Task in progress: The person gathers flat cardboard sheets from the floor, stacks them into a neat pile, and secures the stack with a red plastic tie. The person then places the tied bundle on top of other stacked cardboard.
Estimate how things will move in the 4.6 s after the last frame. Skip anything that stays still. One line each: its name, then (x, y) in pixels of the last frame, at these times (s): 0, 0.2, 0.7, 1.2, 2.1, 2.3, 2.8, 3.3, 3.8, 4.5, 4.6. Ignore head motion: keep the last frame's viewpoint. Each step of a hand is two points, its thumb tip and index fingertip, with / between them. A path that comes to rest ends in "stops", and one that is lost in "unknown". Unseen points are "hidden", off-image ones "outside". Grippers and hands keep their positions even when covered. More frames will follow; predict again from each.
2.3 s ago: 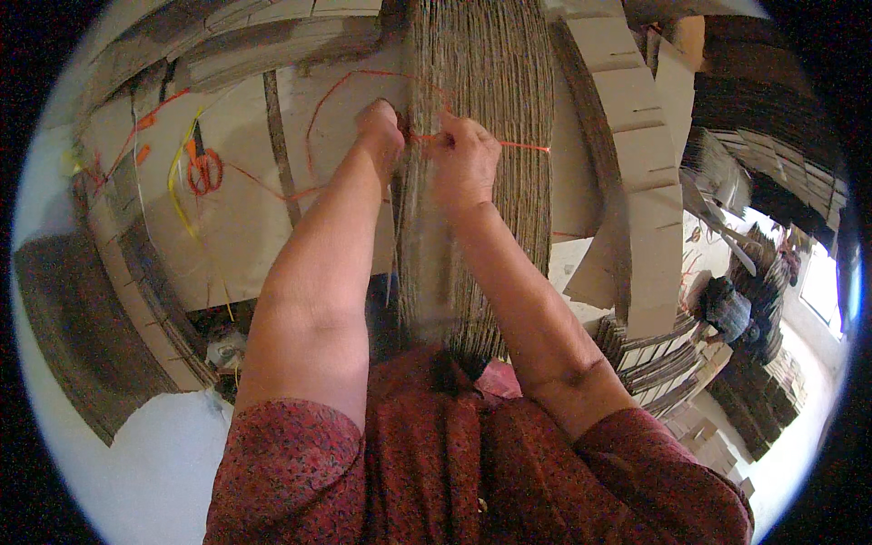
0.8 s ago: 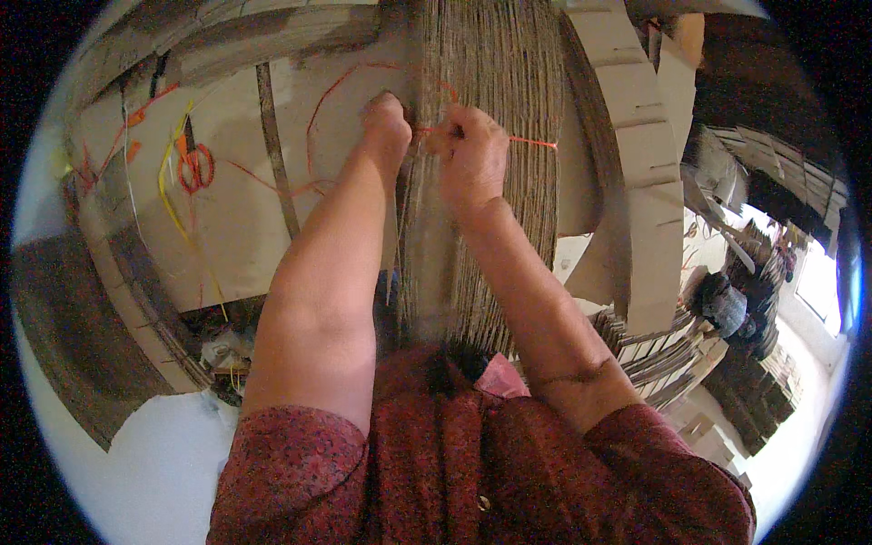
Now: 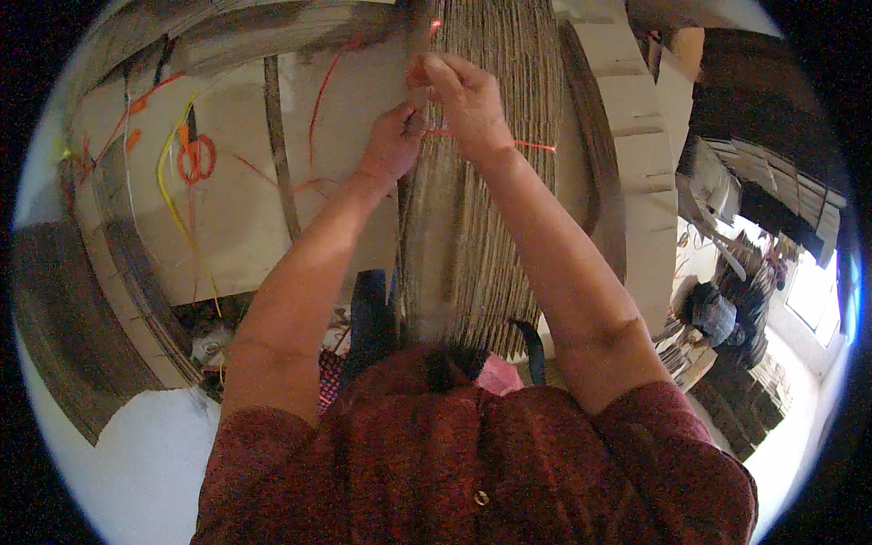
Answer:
stack of flat cardboard sheets: (480, 177) (482, 174) (479, 176) (481, 178) (480, 180) (480, 181) (480, 178) (469, 170) (504, 166) (483, 157) (482, 156)
red plastic tie: (425, 128) (414, 118) (405, 127) (407, 124) (414, 131) (415, 130) (418, 131) (430, 108) stops
red plastic tie: (294, 188) (294, 188) (294, 188) (294, 188) (294, 188) (294, 188) (294, 188) (294, 188) (294, 188) (521, 193) (525, 192)
left hand: (425, 116)/(422, 115) (413, 114)/(410, 122) (386, 97)/(395, 111) (404, 122)/(407, 118) (408, 127)/(419, 124) (405, 136)/(413, 131) (398, 124)/(400, 114) (431, 194)/(377, 175) (516, 225)/(530, 186) (509, 257)/(511, 252) (506, 257)/(508, 252)
right hand: (425, 80)/(420, 81) (425, 125)/(419, 112) (420, 130)/(414, 124) (417, 128)/(417, 116) (425, 136)/(421, 124) (424, 141)/(418, 128) (435, 147)/(437, 139) (527, 244)/(525, 237) (531, 235)/(517, 233) (523, 192)/(519, 191) (528, 181)/(523, 180)

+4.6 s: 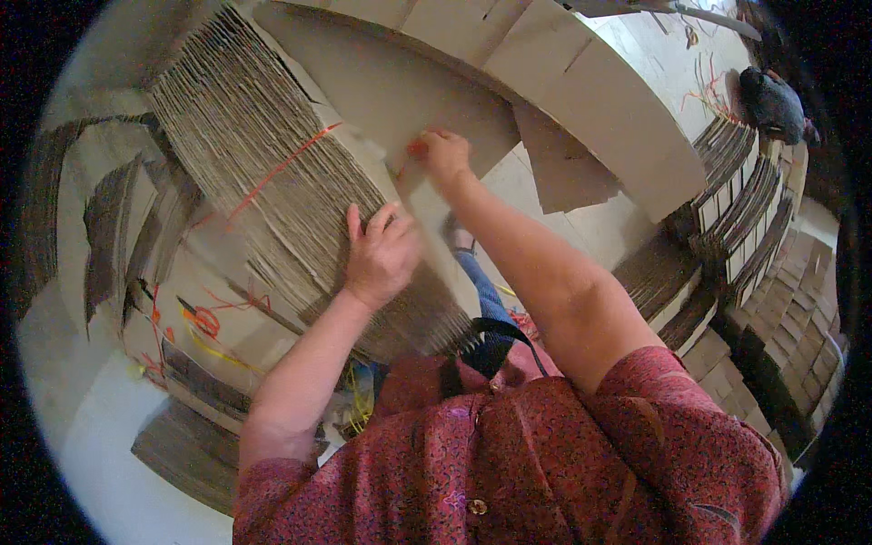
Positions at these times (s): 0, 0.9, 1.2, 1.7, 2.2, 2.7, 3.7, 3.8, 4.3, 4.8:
stack of flat cardboard sheets: (307, 193) (325, 209) (306, 231) (326, 208) (325, 214) (323, 218) (321, 221) (318, 225) (337, 210) (317, 232)
red plastic tie: (413, 154) (324, 203) (300, 237) (300, 260) (299, 281) (280, 274) (274, 277) (271, 281) (262, 197) (297, 288)
left hand: (414, 246)/(414, 239) (440, 242)/(438, 219) (329, 277)/(289, 269) (343, 274)/(294, 269) (319, 281)/(310, 276) (319, 274)/(309, 259) (312, 259)/(316, 256) (316, 265)/(320, 258) (317, 269)/(322, 271) (321, 271)/(320, 269)
right hand: (419, 135)/(417, 137) (367, 207)/(364, 210) (375, 208)/(374, 209) (312, 266)/(311, 262) (329, 269)/(323, 266) (287, 271)/(277, 272) (277, 264)/(269, 261) (278, 263)/(270, 260) (266, 236)/(257, 227) (310, 302)/(288, 303)

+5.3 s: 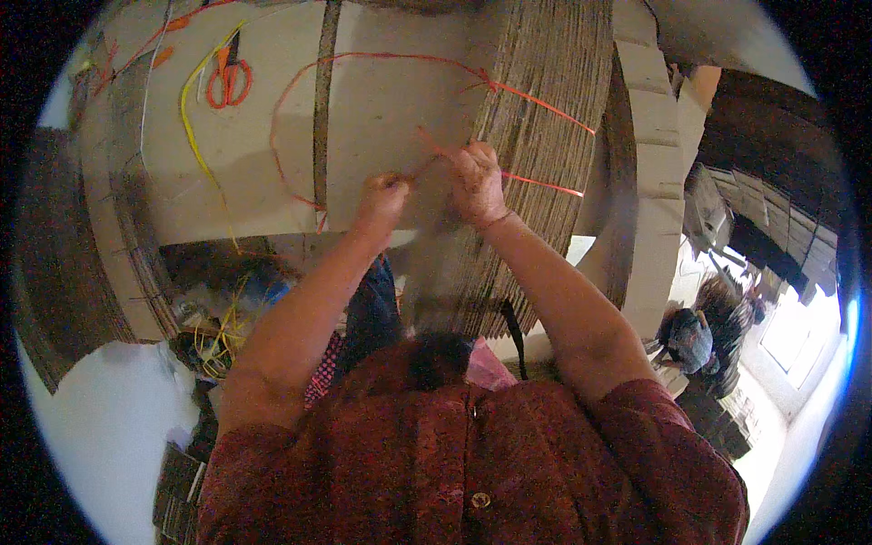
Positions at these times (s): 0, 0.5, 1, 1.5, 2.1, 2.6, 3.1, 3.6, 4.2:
red plastic tie: (447, 158) (462, 160) (446, 159) (439, 179) (430, 168) (431, 169) (443, 171) (458, 161) (468, 160)
left hand: (406, 186)/(409, 183) (461, 148)/(458, 161) (288, 121)/(305, 135) (432, 166)/(439, 156) (420, 160)/(423, 147) (434, 172)/(440, 161) (425, 156)/(426, 151) (423, 139)/(433, 151) (461, 146)/(447, 152)
right hand: (451, 168)/(442, 153) (450, 170)/(444, 162) (441, 173)/(442, 166) (434, 180)/(433, 170) (443, 169)/(443, 165) (442, 169)/(444, 166) (453, 166)/(456, 160) (485, 139)/(472, 155) (504, 136)/(497, 152)

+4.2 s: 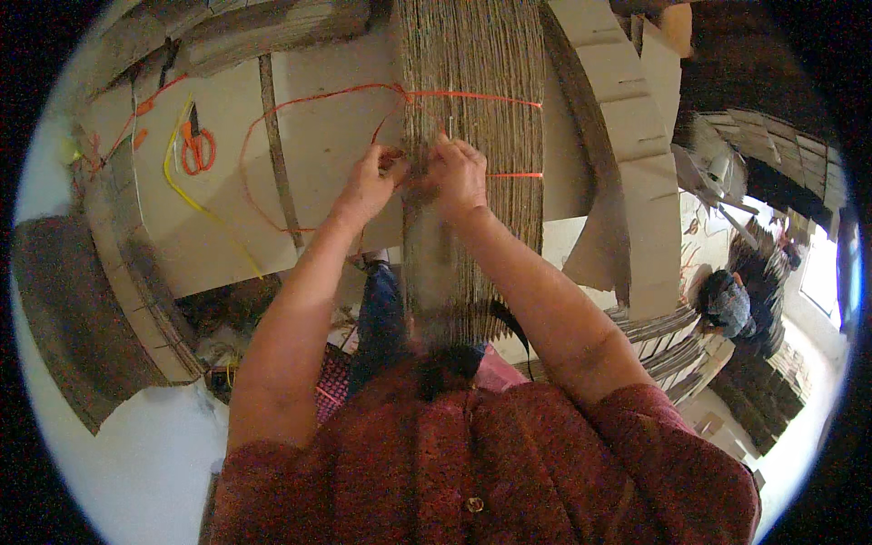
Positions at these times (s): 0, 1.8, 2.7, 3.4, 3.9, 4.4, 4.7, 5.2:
red plastic tie: (411, 172) (418, 187) (392, 171) (391, 181) (393, 174) (400, 173) (402, 175) (407, 177)
left hand: (403, 160)/(396, 168) (385, 173)/(381, 176) (381, 162)/(383, 187) (378, 185)/(357, 166) (390, 184)/(388, 173) (396, 169)/(400, 168) (397, 181)/(397, 174) (401, 176)/(407, 177)
right hand: (438, 138)/(435, 157) (458, 168)/(453, 184) (405, 182)/(401, 171) (404, 182)/(404, 175) (399, 178)/(398, 169) (408, 180)/(410, 160) (410, 180)/(411, 162) (409, 187)/(412, 175)

